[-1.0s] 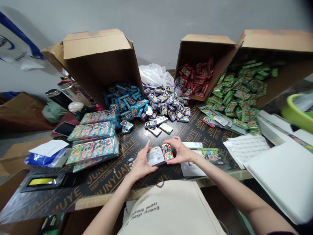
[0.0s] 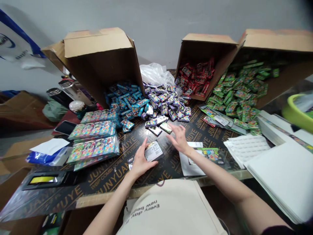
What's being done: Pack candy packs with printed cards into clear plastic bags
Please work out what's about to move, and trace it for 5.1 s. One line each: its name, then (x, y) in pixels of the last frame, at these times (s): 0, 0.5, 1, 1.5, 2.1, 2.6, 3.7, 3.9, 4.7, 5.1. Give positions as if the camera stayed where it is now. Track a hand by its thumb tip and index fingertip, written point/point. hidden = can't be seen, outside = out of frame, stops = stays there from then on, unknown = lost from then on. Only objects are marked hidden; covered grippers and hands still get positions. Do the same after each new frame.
clear bag with printed card: (149, 155) (145, 155) (150, 155) (162, 157) (164, 162) (167, 162) (169, 161) (169, 161) (168, 163) (168, 163)
green candy pack: (166, 128) (169, 137) (164, 151) hidden hidden hidden hidden hidden hidden hidden
left hand: (156, 162)/(147, 139) (151, 161)/(144, 140) (155, 164)/(149, 141) (158, 144)/(154, 137) (156, 143)/(156, 138) (163, 145)/(161, 141) (162, 147)/(167, 145) (162, 147)/(170, 145) (161, 148)/(164, 148) (166, 148)/(163, 149)
right hand: (166, 139)/(165, 128) (173, 137)/(166, 127) (168, 162)/(159, 140) (166, 132)/(169, 128) (170, 140)/(168, 137) (173, 142)/(171, 141) (195, 142)/(193, 142) (195, 142)/(193, 143) (163, 146)/(166, 147) (162, 146)/(165, 142)

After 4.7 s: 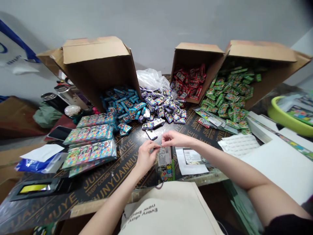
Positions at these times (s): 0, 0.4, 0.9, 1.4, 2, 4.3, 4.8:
clear bag with printed card: (165, 163) (165, 163) (154, 162) (157, 156) (162, 163) hidden hidden
white sticker backing sheet: (190, 162) (190, 162) (190, 162) (190, 162) (190, 162) outside hidden
left hand: (159, 148)/(162, 148) (163, 149)/(161, 150) (156, 171)/(164, 154) (163, 148)/(164, 138) (160, 146)/(161, 145) (150, 160)/(153, 152) (157, 161)/(157, 154)
right hand: (160, 147)/(164, 147) (160, 146)/(162, 143) (196, 144)/(194, 139) (194, 141)/(193, 142) (194, 135)/(194, 136) outside (247, 149)/(262, 143)

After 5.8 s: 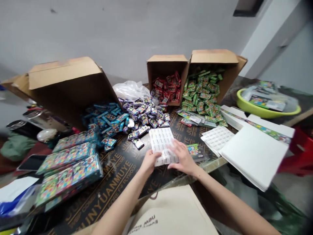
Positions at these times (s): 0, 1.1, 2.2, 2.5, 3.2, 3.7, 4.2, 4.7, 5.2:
clear bag with printed card: (192, 151) (192, 151) (192, 151) (192, 151) (206, 121) (188, 146) (189, 148) stops
white sheet of small stickers: (163, 146) (159, 150) (169, 169) (166, 164) (170, 153) (188, 158) (189, 158) stops
clear bag with printed card: hidden hidden hidden hidden hidden hidden hidden (191, 114) (181, 121)
left hand: (164, 153)/(164, 148) (152, 146)/(150, 147) (159, 151)/(157, 153) (158, 150)/(157, 154) (162, 142)/(159, 146) (177, 140)/(175, 140) (174, 143)/(174, 144) (173, 146)/(172, 141) (155, 155)/(155, 151)
right hand: (170, 162)/(168, 147) (173, 143)/(173, 145) (163, 149)/(164, 148) (162, 148)/(161, 143) (211, 122)/(209, 121) (191, 145)/(193, 142) (190, 145)/(193, 141) (189, 131)/(192, 120) (185, 127)/(185, 126)

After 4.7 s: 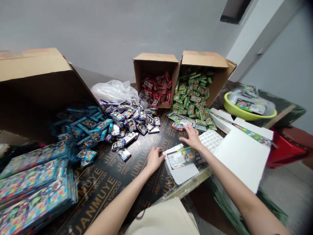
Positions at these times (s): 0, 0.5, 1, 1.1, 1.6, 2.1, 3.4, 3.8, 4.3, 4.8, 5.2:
clear bag with printed card: (182, 120) (172, 127) (155, 132) (155, 135) (104, 197) (109, 206) (122, 194) (125, 203) (126, 205) (121, 207) (80, 223)
left hand: (164, 156)/(163, 150) (144, 172)/(143, 165) (133, 171)/(132, 163) (129, 171)/(127, 161) (108, 180)/(124, 168) (117, 194)/(127, 179) (110, 174)/(122, 168) (122, 177)/(125, 173) (124, 178)/(125, 176) (123, 186)/(124, 186) (81, 217)/(77, 215)
right hand: (180, 138)/(183, 126) (176, 133)/(176, 131) (157, 139)/(156, 136) (156, 140)/(155, 134) (118, 173)/(120, 154) (124, 190)/(116, 166) (133, 159)/(130, 165) (135, 169)/(133, 168) (133, 172)/(131, 171) (143, 180)/(139, 169) (124, 172)/(120, 163)

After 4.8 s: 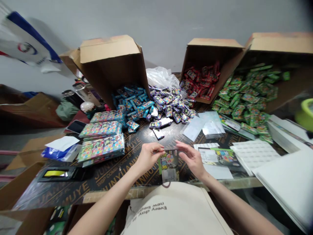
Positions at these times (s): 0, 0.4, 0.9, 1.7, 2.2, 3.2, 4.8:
clear bag with printed card: (169, 165) (142, 161) (142, 161) (150, 160) (152, 156) (150, 157) hidden
blue candy pack: (134, 125) (134, 125) (131, 126) (170, 146) (167, 151) hidden hidden
purple candy pack: (158, 134) (158, 134) (158, 134) (158, 134) (158, 134) (169, 140) hidden
left hand: (166, 153)/(167, 154) (135, 161)/(131, 159) (137, 153)/(139, 150) (158, 168)/(155, 145) (158, 165)/(152, 141) (156, 167)/(154, 144) unknown
right hand: (181, 157)/(178, 147) (163, 145)/(160, 137) (134, 129)/(133, 126) (171, 155)/(170, 139) (169, 163)/(171, 139) (172, 149)/(168, 133) (195, 90)/(202, 89)

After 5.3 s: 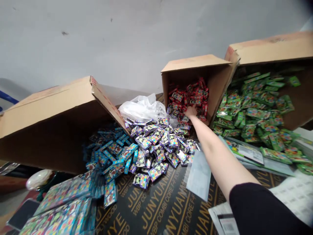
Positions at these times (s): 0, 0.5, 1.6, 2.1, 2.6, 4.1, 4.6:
handful of red candy packs: (192, 104) (183, 135) outside outside outside hidden hidden
stack of clear bags with cards: (252, 155) (252, 155) (252, 155) (252, 155) (252, 155) (208, 145) (210, 164)
right hand: (181, 112)/(187, 110) (183, 141)/(183, 134) outside outside outside (232, 166)/(221, 156) (309, 138)/(299, 135)

